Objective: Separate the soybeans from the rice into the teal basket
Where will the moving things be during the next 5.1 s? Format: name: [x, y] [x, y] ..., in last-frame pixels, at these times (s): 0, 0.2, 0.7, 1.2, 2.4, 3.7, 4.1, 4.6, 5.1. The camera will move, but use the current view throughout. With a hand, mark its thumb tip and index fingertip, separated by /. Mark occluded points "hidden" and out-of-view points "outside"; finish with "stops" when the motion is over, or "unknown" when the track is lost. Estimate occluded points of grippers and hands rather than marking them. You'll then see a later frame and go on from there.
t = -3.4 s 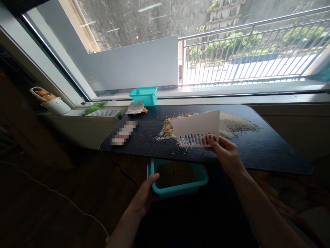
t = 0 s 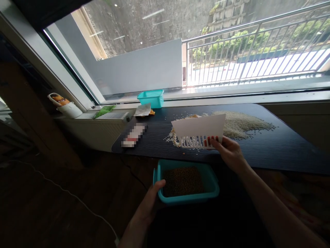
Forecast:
teal plastic basket with soybeans: [186, 182] [186, 180] [187, 181] [181, 179] [183, 180] [182, 180] [194, 185] [199, 184] [201, 183]
white slotted plastic scraper: [199, 132] [197, 133] [194, 132] [187, 136] [198, 131] [215, 139] [228, 123] [226, 130] [217, 136]
left hand: [163, 179]/[168, 177] [163, 178]/[168, 176] [164, 178]/[168, 175] [160, 177]/[165, 176] [161, 177]/[166, 175] [160, 177]/[165, 175] [170, 178]/[174, 177] [176, 177]/[180, 177] [177, 175]/[182, 173]
right hand: [209, 139]/[208, 141] [209, 140]/[207, 142] [205, 141]/[203, 141] [201, 143]/[198, 145] [205, 139]/[204, 141] [222, 149]/[221, 150] [234, 132]/[233, 134] [229, 142]/[228, 143] [223, 148]/[221, 147]

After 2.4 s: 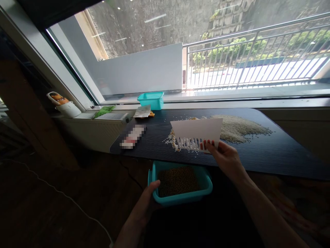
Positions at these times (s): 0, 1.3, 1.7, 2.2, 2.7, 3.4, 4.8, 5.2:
teal plastic basket with soybeans: [180, 183] [180, 183] [192, 188] [197, 187] [199, 187] [199, 187] [196, 185] [193, 184]
white slotted plastic scraper: [196, 134] [214, 142] [226, 127] [224, 134] [216, 139] [220, 140] [216, 142] [221, 150]
left hand: [159, 179]/[164, 178] [158, 180]/[163, 178] [168, 180]/[172, 179] [174, 180]/[178, 180] [175, 178]/[180, 176] [176, 178]/[181, 178] [173, 178]/[178, 178] [171, 177]/[175, 176]
right hand: [204, 142]/[203, 144] [220, 153]/[219, 153] [232, 136]/[231, 137] [227, 146]/[226, 147] [221, 151]/[219, 151] [224, 153]/[223, 155] [223, 153]/[221, 153] [230, 163]/[226, 160]

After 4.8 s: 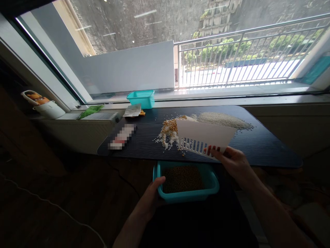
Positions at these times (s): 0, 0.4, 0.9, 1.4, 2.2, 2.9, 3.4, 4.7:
teal plastic basket with soybeans: [186, 180] [183, 180] [178, 178] [168, 177] [161, 176] [161, 175] hidden [176, 180]
white slotted plastic scraper: [204, 138] [208, 146] [186, 138] [178, 131] [177, 132] [180, 135] [165, 145] [196, 131]
left hand: [164, 176]/[169, 176] [162, 175]/[166, 173] [157, 175]/[161, 173] [148, 175]/[152, 172] [142, 175]/[147, 172] [141, 176]/[146, 172] unknown
right hand: [209, 149]/[208, 148] [215, 157]/[213, 155] [193, 148]/[192, 148] [183, 139]/[185, 143] [182, 140]/[184, 143] [185, 146]/[187, 147] [170, 153]/[169, 155] [196, 146]/[195, 146]

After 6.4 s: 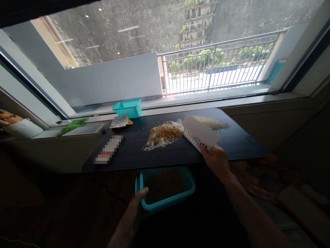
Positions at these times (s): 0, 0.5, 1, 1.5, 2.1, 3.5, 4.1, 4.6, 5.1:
teal plastic basket with soybeans: [166, 188] [165, 188] [172, 188] [177, 188] [179, 187] [182, 189] [183, 189] [178, 188] [169, 188]
white slotted plastic scraper: [200, 134] [210, 124] [201, 127] [193, 131] [190, 136] [209, 138] [202, 142] [196, 146] [176, 155]
left hand: [146, 186]/[150, 185] [147, 186]/[149, 185] [151, 185]/[155, 185] [155, 184]/[160, 183] [157, 184]/[163, 183] [158, 186]/[164, 184] [159, 186]/[164, 183] [155, 186]/[160, 183] [146, 187]/[151, 185]
right hand: [201, 144]/[201, 148] [212, 133]/[211, 135] [206, 135]/[204, 138] [198, 139]/[199, 146] [194, 146]/[194, 151] [211, 149]/[212, 152] unknown

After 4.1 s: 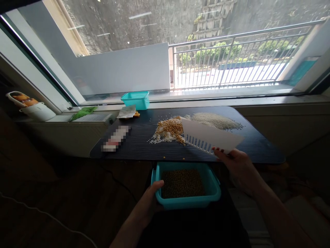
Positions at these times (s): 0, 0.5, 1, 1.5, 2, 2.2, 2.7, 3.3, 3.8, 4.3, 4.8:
teal plastic basket with soybeans: [186, 185] [181, 183] [172, 182] [181, 183] [181, 183] stops
white slotted plastic scraper: [212, 140] [205, 143] [183, 151] [206, 131] [204, 133] [200, 135] [195, 140] [206, 130] [199, 134] stops
left hand: [163, 179]/[168, 176] [159, 178]/[164, 176] [150, 178]/[154, 177] [158, 178]/[163, 176] stops

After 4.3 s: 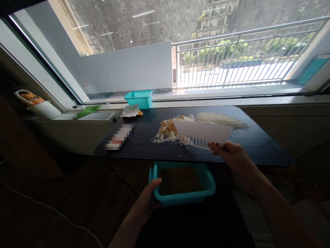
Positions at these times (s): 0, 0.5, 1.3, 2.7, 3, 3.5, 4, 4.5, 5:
teal plastic basket with soybeans: [183, 183] [183, 182] [176, 180] [185, 184] [186, 184] [186, 183] [185, 183] [183, 182] [181, 181]
white slotted plastic scraper: [202, 135] [204, 133] [174, 137] [202, 132] [205, 134] [210, 136] [208, 135] [196, 135] [203, 140]
right hand: [209, 144]/[209, 148] [210, 144]/[210, 147] [184, 143]/[183, 146] [208, 143]/[209, 148] [210, 145]/[209, 149] [215, 147]/[212, 148] [214, 147]/[211, 148] [203, 145]/[201, 147] [210, 149]/[208, 151]

